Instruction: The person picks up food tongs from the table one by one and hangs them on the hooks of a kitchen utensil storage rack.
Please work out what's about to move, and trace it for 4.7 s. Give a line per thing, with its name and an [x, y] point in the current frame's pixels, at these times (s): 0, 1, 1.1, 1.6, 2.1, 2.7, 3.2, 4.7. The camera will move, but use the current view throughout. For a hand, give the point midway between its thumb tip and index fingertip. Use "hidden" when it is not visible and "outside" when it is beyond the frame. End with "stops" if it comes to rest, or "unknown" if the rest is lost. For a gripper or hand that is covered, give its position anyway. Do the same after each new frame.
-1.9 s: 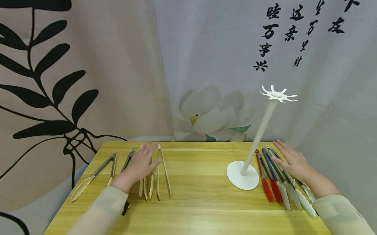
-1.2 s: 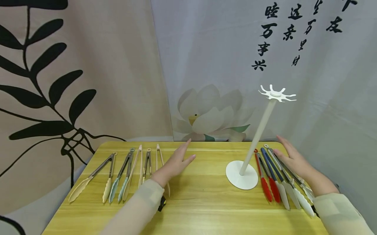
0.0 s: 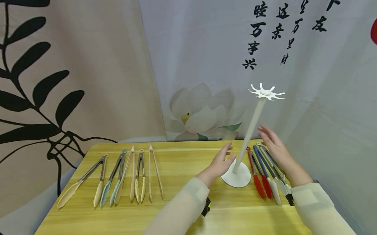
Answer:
white utensil rack with hooks: [249, 135] [250, 135] [250, 135] [249, 135] [248, 135] [245, 135] [240, 135] [221, 136]
left hand: [230, 148] [242, 146] [242, 145] [242, 145] [243, 145] [240, 145] [235, 145] [216, 146]
right hand: [257, 129] [250, 125] [249, 125] [249, 124] [249, 124] [245, 124] [239, 124] [219, 124]

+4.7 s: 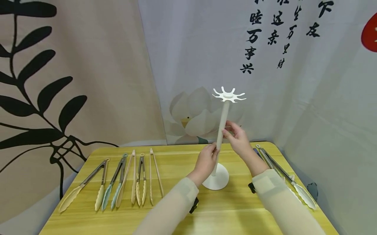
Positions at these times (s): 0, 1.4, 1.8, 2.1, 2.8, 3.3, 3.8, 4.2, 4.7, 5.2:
white utensil rack with hooks: [220, 138] [204, 138] [199, 138] [197, 138] stops
left hand: [216, 148] [201, 147] [197, 147] [195, 147] [193, 147] [193, 147] [179, 115] [175, 91] [199, 94] [198, 97]
right hand: [218, 126] [201, 126] [197, 126] [194, 126] [192, 125] [193, 126] [202, 129] [210, 145] [217, 157] [228, 158]

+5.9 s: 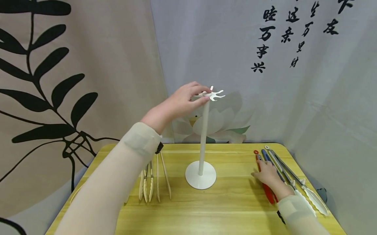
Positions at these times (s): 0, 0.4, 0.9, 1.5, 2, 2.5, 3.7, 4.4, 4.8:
red tongs: [265, 178] [265, 178] [265, 177] [262, 176] [260, 175] [256, 169] [245, 147] [246, 139] [244, 136]
right hand: [251, 167] [257, 172] [261, 179] [258, 176] [258, 175] [253, 167] [242, 149] [242, 143] [240, 140]

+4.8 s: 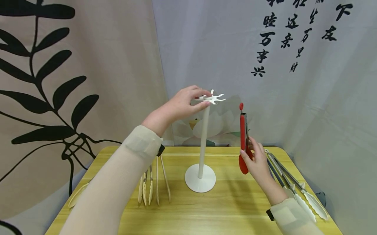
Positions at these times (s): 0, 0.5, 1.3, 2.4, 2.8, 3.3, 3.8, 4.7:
red tongs: [244, 139] [241, 135] [235, 131] [231, 131] [229, 131] [227, 132] [224, 133] [222, 133]
right hand: [240, 143] [236, 140] [231, 137] [226, 137] [225, 138] [223, 138] [220, 139] [217, 141]

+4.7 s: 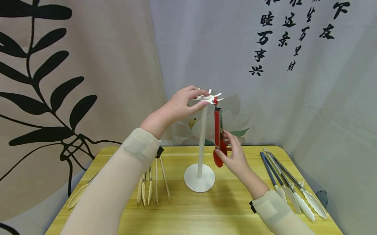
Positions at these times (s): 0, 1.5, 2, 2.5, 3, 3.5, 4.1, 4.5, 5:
red tongs: [219, 133] [207, 131] stops
blue tongs with gray tips: [279, 182] [279, 182] [279, 182] [277, 180] [277, 180] [277, 180] [276, 180] [274, 180] [270, 173]
right hand: [215, 140] [239, 161] [255, 172] [265, 176] [269, 177] [273, 183] [273, 180] [271, 177] [267, 172]

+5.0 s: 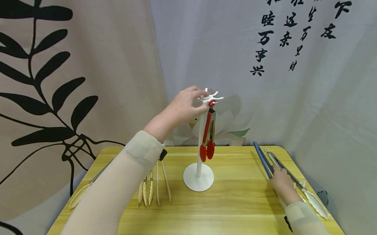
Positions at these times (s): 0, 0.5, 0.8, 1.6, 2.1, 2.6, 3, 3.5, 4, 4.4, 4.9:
blue tongs with gray tips: [271, 174] [263, 165] [259, 158] [249, 146] [244, 139] [239, 132] [236, 127] [231, 124] [227, 122] [223, 122] [220, 122]
right hand: [268, 172] [260, 163] [256, 158] [245, 149] [241, 143] [236, 138] [232, 135] [227, 132] [223, 130] [220, 129] [216, 129]

